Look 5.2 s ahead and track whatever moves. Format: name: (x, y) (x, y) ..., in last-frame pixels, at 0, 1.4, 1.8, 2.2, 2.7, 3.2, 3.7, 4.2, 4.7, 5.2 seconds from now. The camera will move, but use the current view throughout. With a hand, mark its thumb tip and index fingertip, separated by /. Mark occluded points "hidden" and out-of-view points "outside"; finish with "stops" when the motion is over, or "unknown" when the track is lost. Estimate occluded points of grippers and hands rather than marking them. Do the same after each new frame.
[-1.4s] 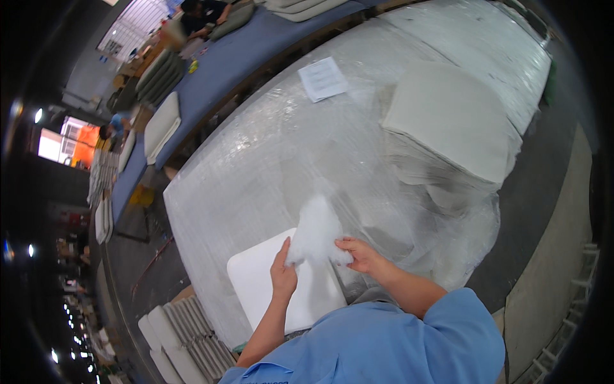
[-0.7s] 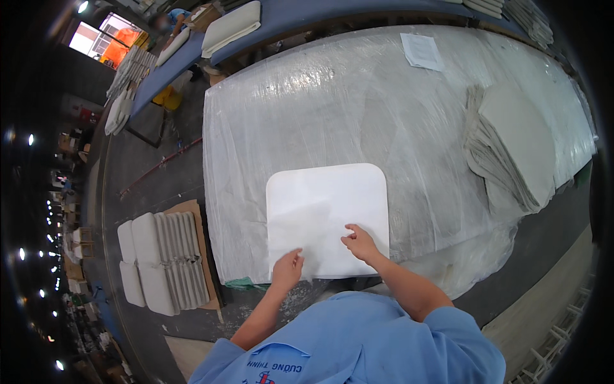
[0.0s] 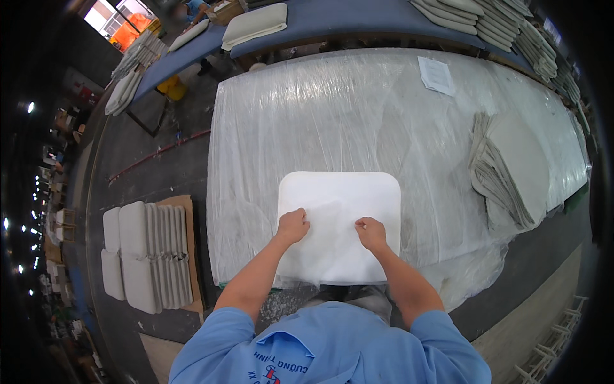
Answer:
tuft of white fiber stuffing: (328, 230) (312, 242) (312, 249) (317, 247) (315, 263) (313, 250) (312, 238) (299, 235) (285, 262) (284, 264)
left hand: (307, 225)/(303, 219) (310, 236)/(311, 234) (323, 244)/(320, 241) (324, 245)/(322, 241) (322, 241)/(320, 246) (318, 232)/(313, 228) (304, 226)/(306, 226) (284, 228)/(284, 223) (279, 244)/(278, 240) (290, 248)/(290, 239)
right hand: (356, 225)/(358, 223) (318, 223)/(316, 209) (316, 233)/(318, 228) (317, 231)/(321, 225) (315, 230)/(320, 228) (332, 189)/(326, 199) (323, 222)/(322, 221) (312, 207)/(314, 207) (306, 184)/(307, 185) (301, 184)/(304, 185)

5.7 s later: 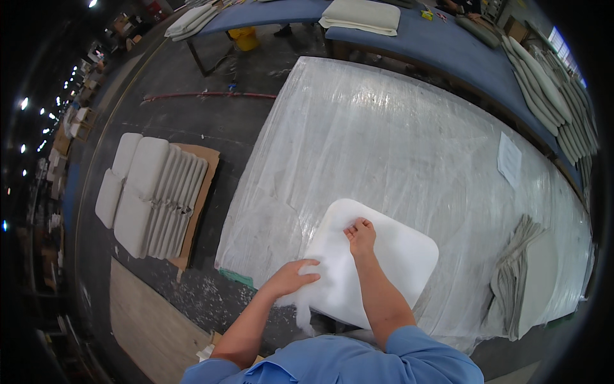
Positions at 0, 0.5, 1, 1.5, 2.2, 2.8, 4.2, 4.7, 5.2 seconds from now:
tuft of white fiber stuffing: (307, 290) (325, 284) (336, 233) (339, 229) (340, 223) (337, 225) (346, 260) (358, 258) (355, 258)
left hand: (317, 277)/(318, 265) (339, 269)/(337, 252) (335, 228)/(324, 223) (340, 224)/(329, 220) (341, 223)/(337, 222) (337, 220)/(336, 223) (330, 249)/(334, 246) (327, 254)/(338, 251) (354, 264)/(349, 249)
right hand: (356, 216)/(357, 216) (361, 223)/(367, 221) (346, 205)/(347, 201) (345, 204)/(347, 200) (348, 207)/(351, 198) (334, 203)/(337, 206) (367, 263)/(365, 265) (382, 260)/(386, 253) (363, 255)/(371, 243)

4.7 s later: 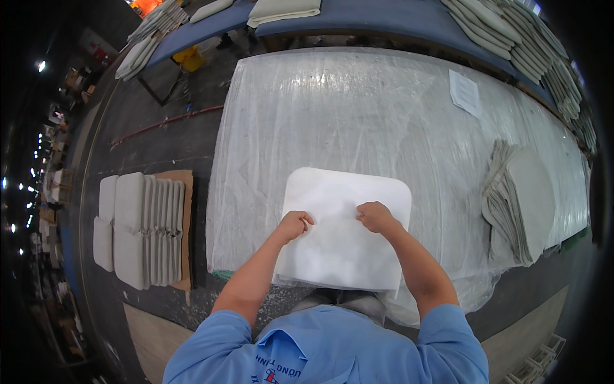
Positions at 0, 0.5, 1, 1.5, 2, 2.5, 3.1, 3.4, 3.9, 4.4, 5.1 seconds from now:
tuft of white fiber stuffing: (334, 223) (335, 222) (336, 223) (330, 226) (331, 227) (309, 240) (327, 238) (323, 230) (335, 223) (365, 241) (392, 220)
left hand: (303, 227)/(313, 221) (332, 229)/(324, 217) (334, 226)/(324, 222) (326, 235)/(323, 235) (336, 241)/(326, 237) (304, 252)/(304, 256) (318, 242)/(315, 243) (310, 235)/(308, 239) (321, 225)/(322, 229) (347, 237)/(344, 241) (372, 217)/(369, 222)
right hand: (357, 218)/(361, 211) (337, 218)/(342, 205) (339, 219)/(342, 206) (338, 217)/(341, 205) (343, 219)/(346, 206) (340, 218)/(342, 206) (331, 231)/(331, 232) (371, 217)/(380, 207) (374, 257)/(387, 247) (373, 225)/(371, 227) (394, 214)/(392, 214)

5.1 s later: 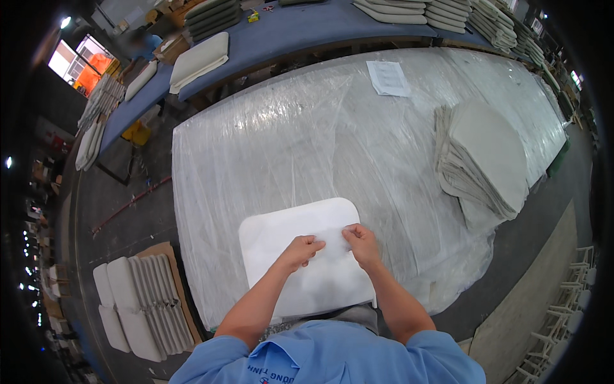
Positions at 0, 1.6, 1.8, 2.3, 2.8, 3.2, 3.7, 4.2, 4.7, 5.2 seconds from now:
tuft of white fiber stuffing: (332, 244) (306, 253) (308, 262) (325, 264) (371, 192) (428, 176) (417, 176) stops
left hand: (323, 242)/(323, 247) (306, 242)/(296, 240) (317, 267)/(300, 258) (316, 274)/(310, 266) (281, 249)/(277, 235) (314, 306)/(311, 295) (291, 356)/(285, 351) (241, 328)/(240, 325) (245, 313)/(247, 309) (253, 337)/(252, 333)
right hand: (344, 231)/(343, 232) (329, 212)/(330, 197) (321, 217)/(323, 198) (328, 275)/(338, 266) (396, 197)/(396, 191) (434, 196)/(447, 191) (299, 289)/(285, 271) (289, 284)/(279, 262) (287, 283)/(283, 259) (281, 294)/(283, 283)

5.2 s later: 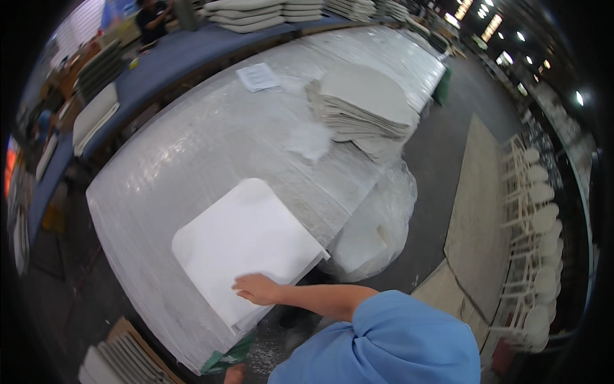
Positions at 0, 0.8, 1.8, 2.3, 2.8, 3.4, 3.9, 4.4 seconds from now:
white batting sheet: hidden (365, 229) (366, 229) (357, 255) (345, 238) (329, 282) (301, 309) (252, 269)
white batting sheet: hidden hidden hidden (391, 237) (375, 244) stops
left hand: (244, 360)/(242, 358) (325, 270)/(321, 266) (354, 230)/(353, 235) (317, 262)/(317, 263) (294, 226)/(299, 221) (281, 301)/(288, 297) (227, 330)/(229, 322) (163, 282)/(168, 282)
right hand: (240, 295)/(237, 286) (374, 218)/(376, 220) (370, 231)/(368, 231) (393, 203)/(395, 200) (389, 210)/(395, 201) (368, 217)/(368, 212) (349, 197)/(349, 185) (251, 157)/(255, 151)

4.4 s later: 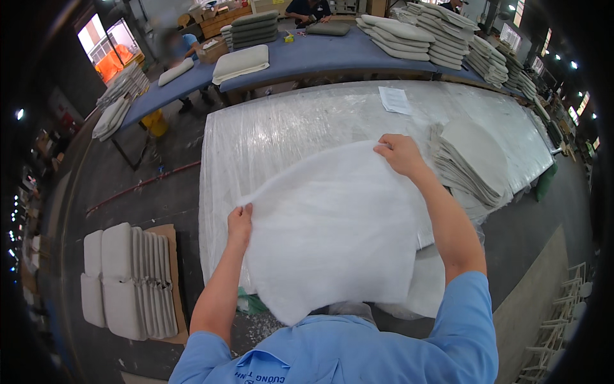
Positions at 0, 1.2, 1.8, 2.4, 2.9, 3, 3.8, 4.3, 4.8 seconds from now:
white batting sheet: (331, 230) (322, 213) (324, 214) (322, 221) (323, 218) (323, 219) (323, 216) stops
left hand: (250, 204)/(253, 207) (274, 231)/(268, 235) (269, 236)/(270, 237) (269, 246)/(270, 249) (259, 183)/(264, 201) (265, 178)/(268, 197) (256, 182)/(253, 192) (254, 181)/(253, 191) (261, 208)/(261, 217)
right hand: (376, 148)/(380, 146) (379, 215)/(387, 212) (383, 221)/(387, 224) (384, 229)/(388, 238) (379, 175)/(378, 193) (373, 171)/(375, 189) (372, 168)/(375, 178) (373, 169)/(375, 179) (377, 189)/(378, 200)

